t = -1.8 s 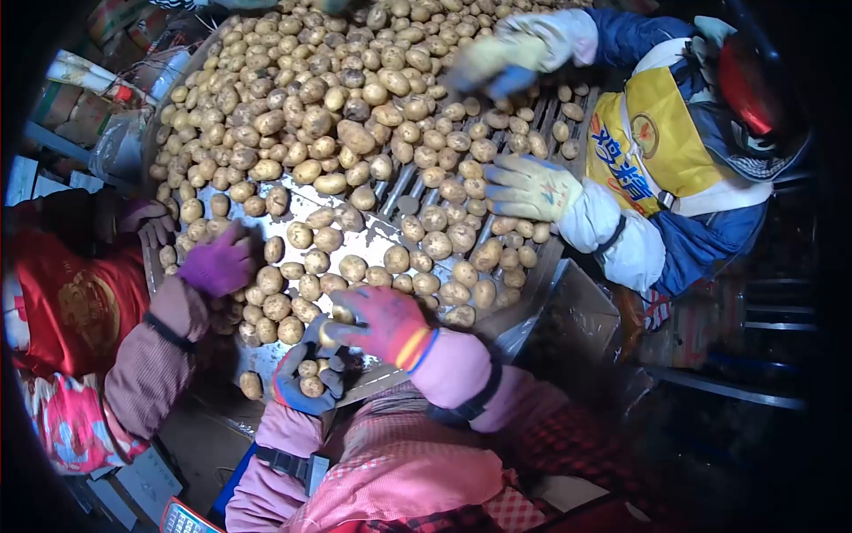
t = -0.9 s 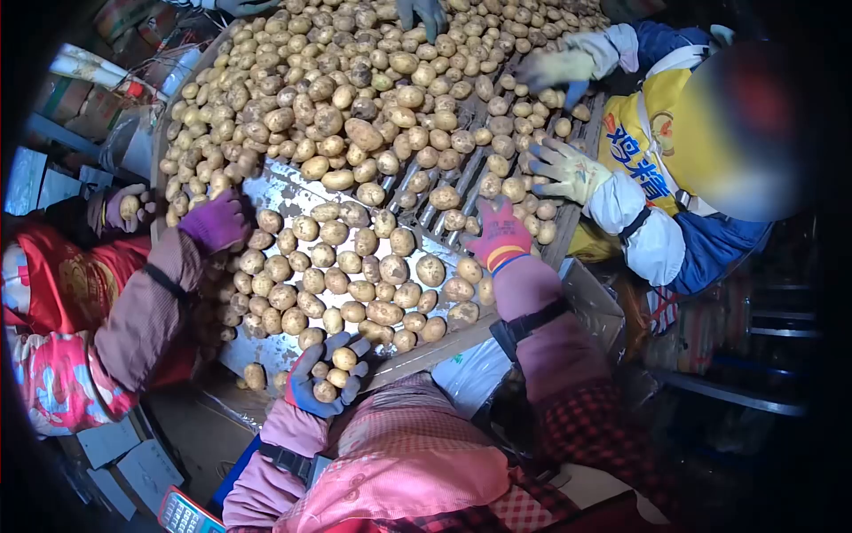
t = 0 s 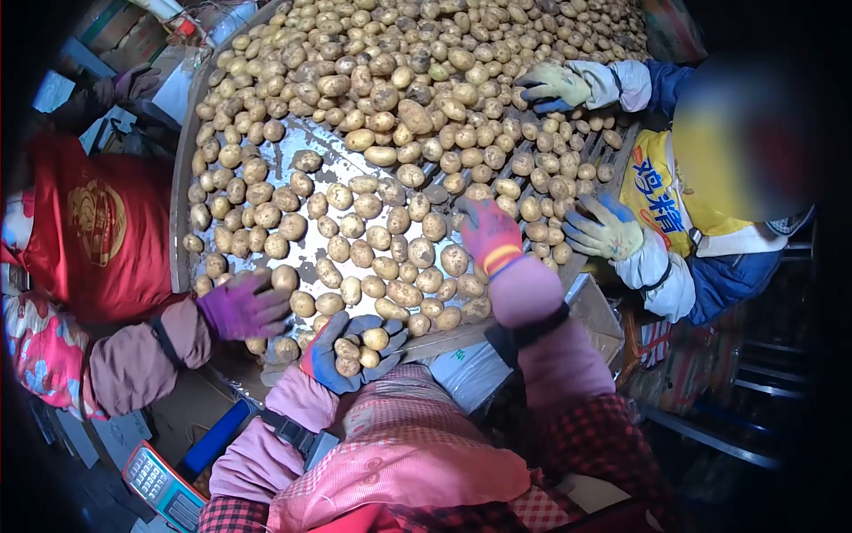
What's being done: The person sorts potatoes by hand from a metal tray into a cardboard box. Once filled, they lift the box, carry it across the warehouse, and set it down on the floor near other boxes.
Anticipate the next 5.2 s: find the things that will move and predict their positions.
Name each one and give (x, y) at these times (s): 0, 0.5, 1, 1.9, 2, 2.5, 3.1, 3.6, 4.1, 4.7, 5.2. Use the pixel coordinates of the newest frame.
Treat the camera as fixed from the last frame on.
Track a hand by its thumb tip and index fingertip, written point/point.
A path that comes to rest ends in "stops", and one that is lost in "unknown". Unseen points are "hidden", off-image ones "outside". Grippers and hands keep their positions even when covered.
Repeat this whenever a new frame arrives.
handful of small potatoes: (359, 352) (336, 358) (341, 367) (460, 407) (458, 403) (552, 455) (622, 484) hidden hidden hidden hidden
small dark potato: (435, 195) (435, 195) (480, 227) hidden hidden hidden hidden hidden hidden hidden hidden
large oval potato: hidden hidden hidden hidden hidden hidden hidden hidden (500, 256) (572, 363) hidden
left hand: (338, 309)/(383, 319) (314, 322)/(354, 324) (320, 329)/(357, 332) (469, 366)/(499, 382) (462, 361)/(496, 377) (484, 430)/(505, 391) (397, 402)/(411, 375) (343, 393)/(352, 373) (300, 379)/(304, 359) (405, 364)/(417, 337) (337, 350)/(337, 323)
right hand: (454, 225)/(461, 207) (439, 208)/(458, 190) (492, 219)/(481, 219) (624, 477)/(622, 475) (614, 463)/(612, 460) (479, 394)/(479, 370) (631, 482)/(640, 470) (587, 399)/(588, 384) (495, 266)/(504, 246) (589, 342)/(576, 334) (504, 295)/(497, 266)

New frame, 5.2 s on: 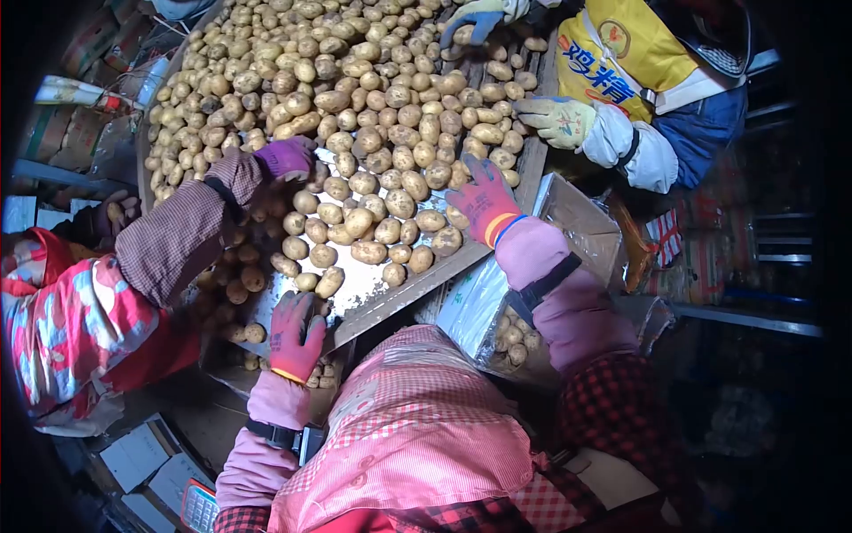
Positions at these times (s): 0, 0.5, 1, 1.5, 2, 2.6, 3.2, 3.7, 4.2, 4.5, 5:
large round potato: (459, 216) (574, 284) hidden hidden hidden hidden hidden hidden hidden hidden hidden
small yellow potato: hidden hidden hidden hidden hidden (305, 292) (336, 375) (364, 434) (393, 412) (387, 434) (380, 462)
left hand: (320, 324)/(310, 297) (357, 313)/(358, 285) (372, 274)/(364, 230) (313, 358)/(306, 331) (316, 367)/(310, 342) (281, 309)/(318, 298) (334, 371)/(371, 383) (347, 424)/(376, 425) (379, 410)/(391, 396) (348, 451)/(368, 437) (333, 481)/(345, 459)
right hand: (470, 220)/(451, 193) (583, 307)/(571, 257) (633, 374)/(645, 369) (393, 271)/(419, 217) (353, 143)/(350, 129) (317, 304)/(285, 268) (350, 398)/(351, 371) (353, 432)/(354, 428) (380, 380)/(373, 357) (367, 458)/(344, 436) (367, 513)/(337, 503)

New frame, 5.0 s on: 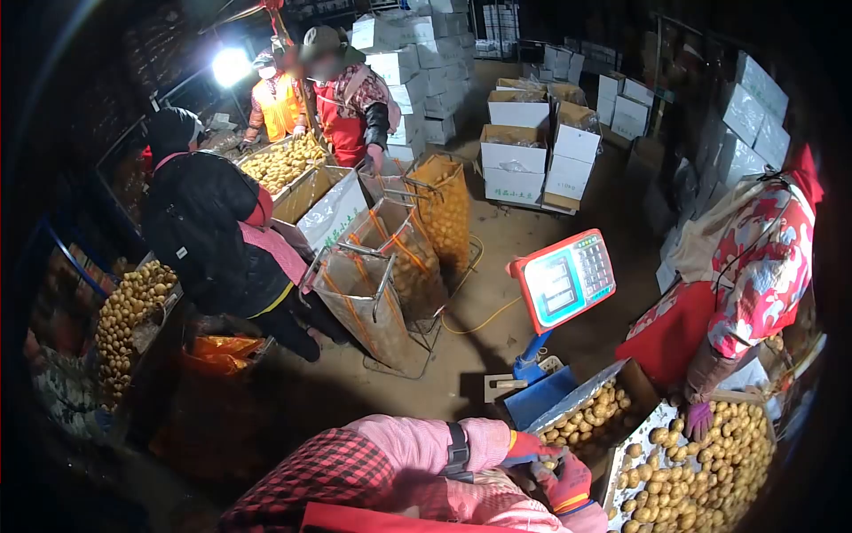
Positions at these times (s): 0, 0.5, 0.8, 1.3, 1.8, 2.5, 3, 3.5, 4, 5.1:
small yellow potato: (506, 471) (479, 436) (442, 424) hidden hidden (420, 415) (444, 407) hidden hidden hidden
left hand: (556, 456)/(544, 462) (491, 429)/(486, 445) (453, 420)/(452, 431) (433, 404)/(439, 409) (456, 410)/(459, 415) (433, 403)/(433, 420) (458, 388)/(460, 404) (468, 374)/(475, 386) (507, 396)/(519, 401) (410, 373)/(419, 375)
right hand: (531, 471)/(550, 451) outside outside (524, 487)/(534, 481) (552, 476)/(562, 468) (481, 523)/(486, 524) (554, 483)/(556, 479) (533, 436)/(544, 421) (543, 423)/(544, 409) (559, 452)/(557, 451)

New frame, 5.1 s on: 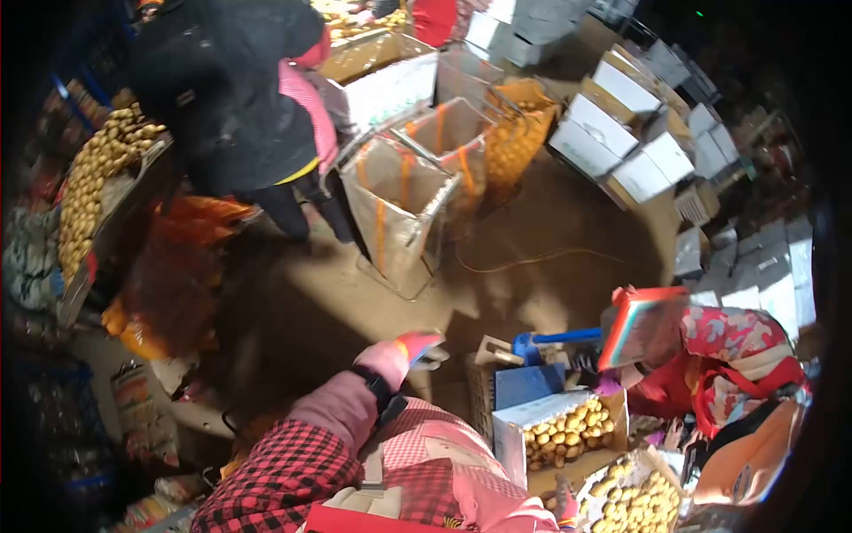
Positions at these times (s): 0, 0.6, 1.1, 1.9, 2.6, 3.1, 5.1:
left hand: (444, 336)/(449, 337) (425, 330)/(418, 337) (515, 429)/(508, 426) (514, 456)/(507, 452) (493, 417)/(488, 414) (486, 471)/(480, 464) (484, 476)/(481, 470)
right hand: (568, 484)/(561, 476) (469, 522)/(459, 515) outside outside outside outside outside

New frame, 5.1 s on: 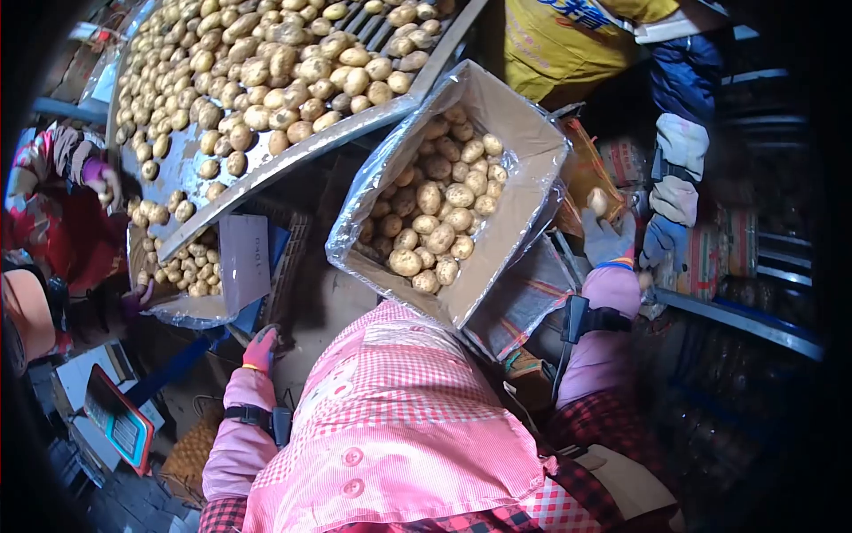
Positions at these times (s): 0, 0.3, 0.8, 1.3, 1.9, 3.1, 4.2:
left hand: (271, 330)/(275, 324) (273, 353)/(280, 347) (316, 424)/(317, 420) (306, 453)/(317, 445) (317, 445)/(317, 438) (278, 436)/(283, 427) (297, 418)/(301, 410)
right hand: (594, 221)/(594, 211) (447, 223)/(445, 196) (422, 171)/(426, 144) (265, 333)/(257, 317) (314, 295)/(309, 281) (338, 261)/(332, 261) (393, 336)/(392, 316)

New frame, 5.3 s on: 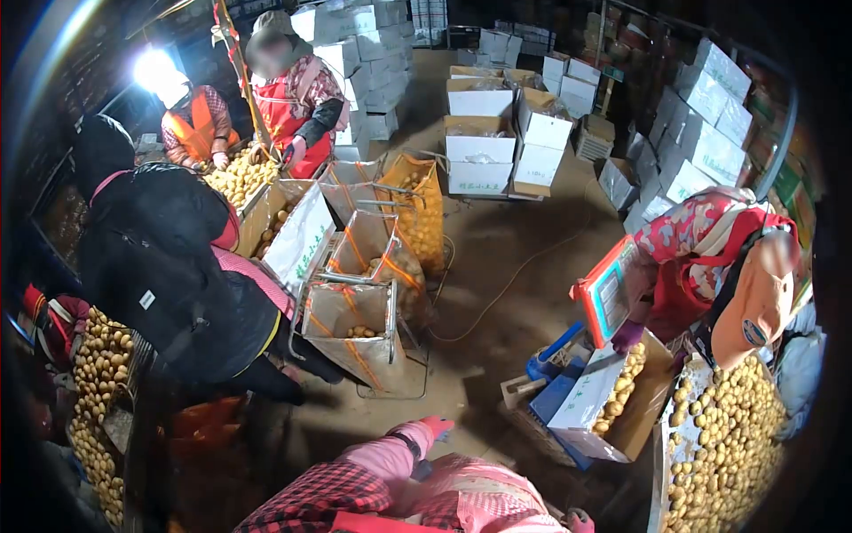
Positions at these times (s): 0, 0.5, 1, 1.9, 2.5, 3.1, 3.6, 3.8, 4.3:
left hand: (451, 422)/(450, 426) (419, 425)/(418, 430) (464, 419)/(455, 416) (405, 437)/(394, 431) (446, 442)/(445, 442) (445, 444)/(439, 436) (451, 450)/(451, 452) (467, 452)/(463, 451) (475, 442)/(466, 441)
right hand: (565, 520)/(567, 512) outside/(561, 531) (578, 518)/(578, 510) outside/(583, 528) outside (615, 488)/(615, 479) outside outside (622, 499)/(623, 491)

